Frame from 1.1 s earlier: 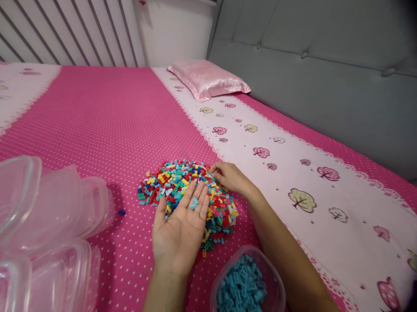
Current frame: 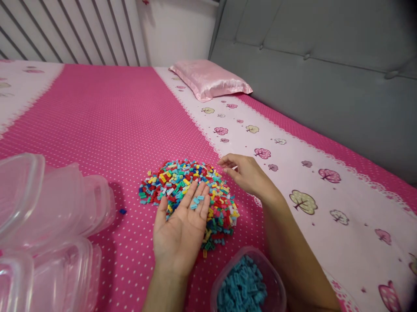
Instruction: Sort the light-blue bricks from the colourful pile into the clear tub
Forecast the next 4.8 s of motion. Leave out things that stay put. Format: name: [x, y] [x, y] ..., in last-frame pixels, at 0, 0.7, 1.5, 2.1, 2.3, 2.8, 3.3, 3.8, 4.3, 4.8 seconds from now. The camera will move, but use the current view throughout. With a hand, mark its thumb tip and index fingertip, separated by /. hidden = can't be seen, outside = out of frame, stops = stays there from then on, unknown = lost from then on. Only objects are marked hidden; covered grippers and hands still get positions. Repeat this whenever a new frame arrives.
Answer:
small light-blue brick: hidden hidden [216, 172] [208, 180] [205, 186] hidden hidden hidden hidden hidden
small light-blue brick: hidden hidden hidden hidden hidden hidden hidden [223, 177] [203, 185] hidden
right hand: [225, 169]/[216, 167] [218, 180]/[212, 175] [217, 174]/[209, 171] [210, 186]/[193, 178] [205, 190]/[190, 183] [229, 170]/[219, 164] [227, 187]/[227, 185] [223, 180]/[223, 178] [206, 183]/[200, 177] [219, 180]/[215, 178]

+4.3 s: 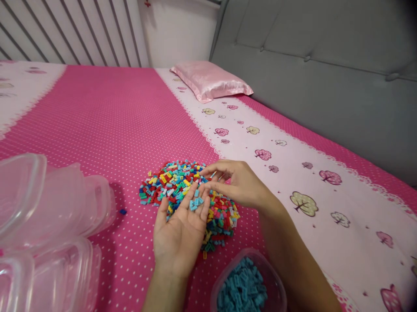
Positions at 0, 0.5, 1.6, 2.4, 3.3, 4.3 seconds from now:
right hand: [207, 184]/[201, 177] [219, 181]/[216, 179] [225, 181]/[216, 179] [226, 182]/[219, 181] [220, 177]/[212, 174] [221, 178]/[213, 177]

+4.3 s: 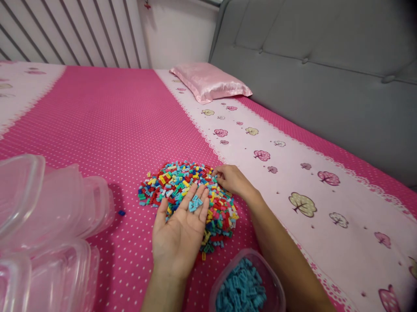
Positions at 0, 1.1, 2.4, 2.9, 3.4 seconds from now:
right hand: [220, 179]/[212, 178] [202, 200]/[192, 202] [205, 183]/[200, 180] [204, 184]/[199, 181] [206, 178]/[202, 176]

